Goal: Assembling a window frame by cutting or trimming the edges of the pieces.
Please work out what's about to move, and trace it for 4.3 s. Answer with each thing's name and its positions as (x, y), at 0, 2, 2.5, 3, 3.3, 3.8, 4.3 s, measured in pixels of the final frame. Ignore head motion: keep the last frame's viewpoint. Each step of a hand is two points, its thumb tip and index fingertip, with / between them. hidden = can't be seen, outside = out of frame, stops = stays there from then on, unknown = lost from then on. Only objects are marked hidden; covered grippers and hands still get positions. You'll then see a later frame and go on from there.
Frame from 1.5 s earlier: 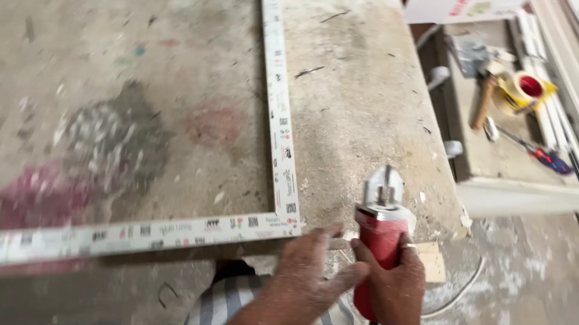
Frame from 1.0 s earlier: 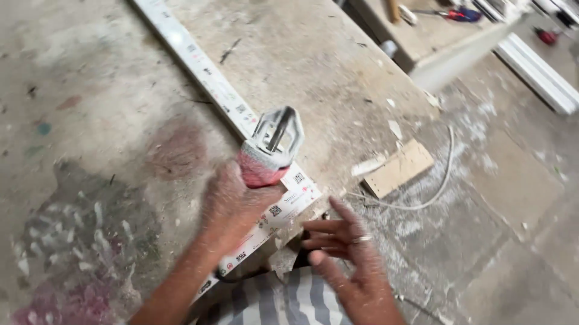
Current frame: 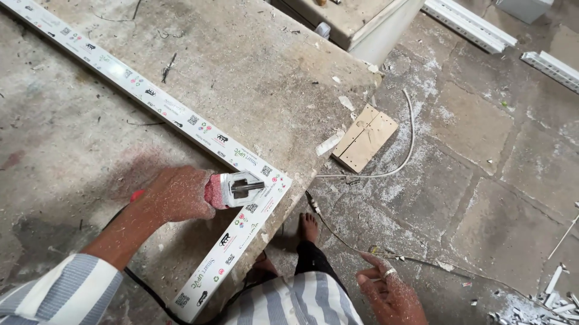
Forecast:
red electric trimmer with metal head: (208, 191) hidden outside outside outside outside outside

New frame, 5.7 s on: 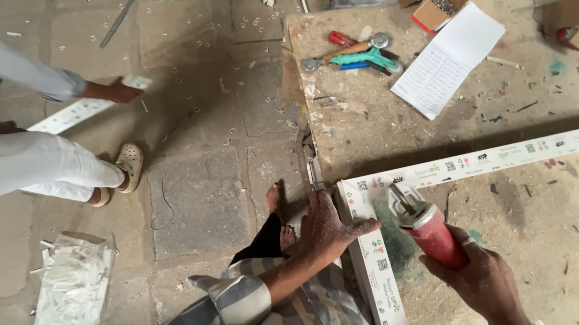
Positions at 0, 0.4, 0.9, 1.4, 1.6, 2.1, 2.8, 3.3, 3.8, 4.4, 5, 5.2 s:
red electric trimmer with metal head: (430, 233) (442, 236) (425, 211) (330, 171) (297, 164) (298, 172) (297, 170) (298, 174) (298, 159) (297, 168) (303, 179) (304, 178)
large white uPVC window frame: (356, 190) (356, 190) (356, 190) (356, 190) (348, 210) (337, 207) (337, 203) (336, 206) (335, 206) (337, 205) (342, 207) (344, 206)
left hand: (377, 226)/(331, 195) (376, 234)/(333, 202) (471, 241)/(430, 216) (313, 179)/(330, 166) (279, 168)/(305, 155) (284, 169)/(297, 159) (278, 173)/(295, 159) (277, 178)/(301, 160) (275, 167)/(297, 148) (275, 170)/(294, 157) (282, 181)/(299, 169) (281, 181)/(299, 168)
right hand: (421, 257)/(445, 226) (425, 259)/(449, 233) (385, 265)/(429, 237) (384, 280)/(409, 280) (379, 278)/(403, 283) (376, 265)/(389, 269) (372, 263)/(382, 266) (372, 267)/(381, 269) stops

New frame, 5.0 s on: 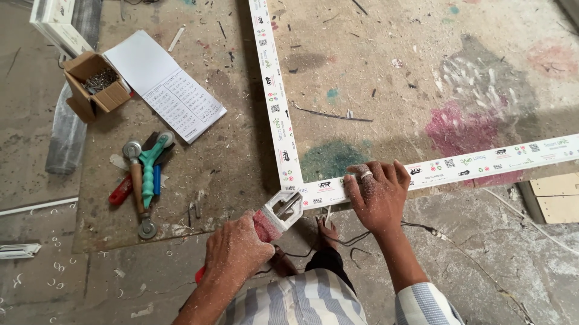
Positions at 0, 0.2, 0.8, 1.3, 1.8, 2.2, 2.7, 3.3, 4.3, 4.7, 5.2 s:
red electric trimmer with metal head: (263, 226) (263, 225) (263, 224) (242, 229) (299, 202) (343, 296) (291, 280) (281, 266) (276, 259) (300, 287) (298, 278)
large white uPVC window frame: (294, 190) (294, 189) (295, 188) (281, 195) (281, 195) (281, 195) (289, 201) (293, 198) (297, 199) (302, 210) (312, 211)
left hand: (262, 249)/(253, 228) (263, 249)/(252, 227) (265, 248)/(253, 223) (256, 251)/(238, 233) (321, 221)/(289, 200) (279, 276)/(284, 249) (264, 235)/(283, 150) (262, 226)/(285, 151) (264, 220)/(288, 151) (278, 192)/(299, 163) (275, 234)/(317, 178)
right hand: (349, 177)/(350, 171) (349, 178)/(350, 171) (350, 179)/(351, 172) (360, 181)/(361, 169) (269, 261)/(299, 218) (311, 298)/(355, 294) (260, 288)/(317, 293) (251, 276)/(308, 275) (244, 265)/(301, 272) (266, 290)/(322, 307) (266, 287)/(319, 296)

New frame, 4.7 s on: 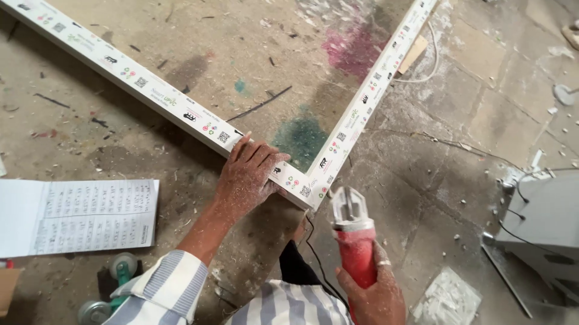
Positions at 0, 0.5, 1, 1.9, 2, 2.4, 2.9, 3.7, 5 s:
red electric trimmer with metal head: (356, 246) (345, 243) (342, 241) (341, 236) (339, 240) (343, 243) (342, 249) (342, 243) (341, 233)
large white uPVC window frame: (308, 192) (321, 187) (320, 187) (319, 183) (319, 185) (322, 188) (321, 189) (321, 187) (320, 184)
left hand: (281, 194)/(286, 156) (318, 228)/(310, 158) (319, 225)/(310, 158) stops
right hand: (339, 272)/(378, 245) (332, 270)/(366, 240) (329, 270)/(364, 239) (328, 267)/(362, 235) (328, 267)/(361, 235) (330, 271)/(363, 237) (330, 277)/(362, 245) (332, 271)/(364, 241) (328, 263)/(360, 232)

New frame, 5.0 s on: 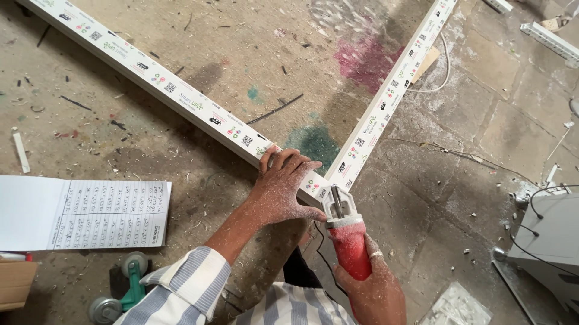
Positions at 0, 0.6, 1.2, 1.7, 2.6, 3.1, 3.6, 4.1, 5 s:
red electric trimmer with metal head: (347, 237) (342, 232) (342, 230) (342, 234) (341, 231) (346, 253) (344, 243) (345, 230) (345, 226)
left hand: (323, 226)/(316, 163) (320, 222)/(315, 162) (320, 221)/(316, 162) (318, 225)/(315, 161) (317, 223)/(315, 160) (317, 222)/(314, 159) (316, 221)/(313, 158) (314, 220)/(314, 157) (316, 215)/(315, 154)
right hand: (334, 268)/(367, 237) (329, 263)/(362, 233) (330, 260)/(361, 230) (332, 266)/(363, 233) (330, 262)/(362, 231) (341, 285)/(370, 245) (336, 277)/(364, 239) (333, 263)/(364, 231) (336, 259)/(363, 225)

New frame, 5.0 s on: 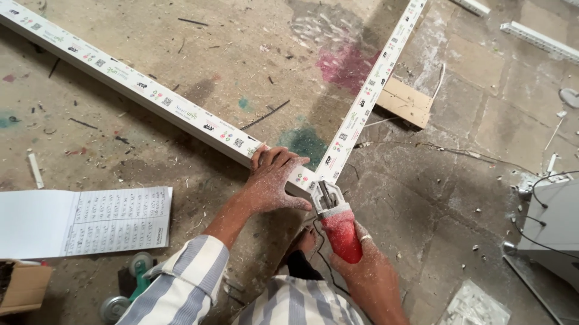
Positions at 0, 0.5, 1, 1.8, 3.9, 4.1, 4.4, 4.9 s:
red electric trimmer with metal head: (338, 226) (347, 229) (407, 262) (439, 228) hidden hidden outside outside
large white uPVC window frame: (317, 181) (316, 183) (317, 186) (314, 187) outside outside hidden hidden
left hand: (309, 218)/(304, 161) (312, 212)/(305, 161) (327, 187)/(303, 170) (319, 219)/(303, 163) unknown
right hand: (331, 257)/(356, 224) (342, 262)/(366, 225) (391, 277)/(422, 261) (424, 241)/(435, 231) unknown

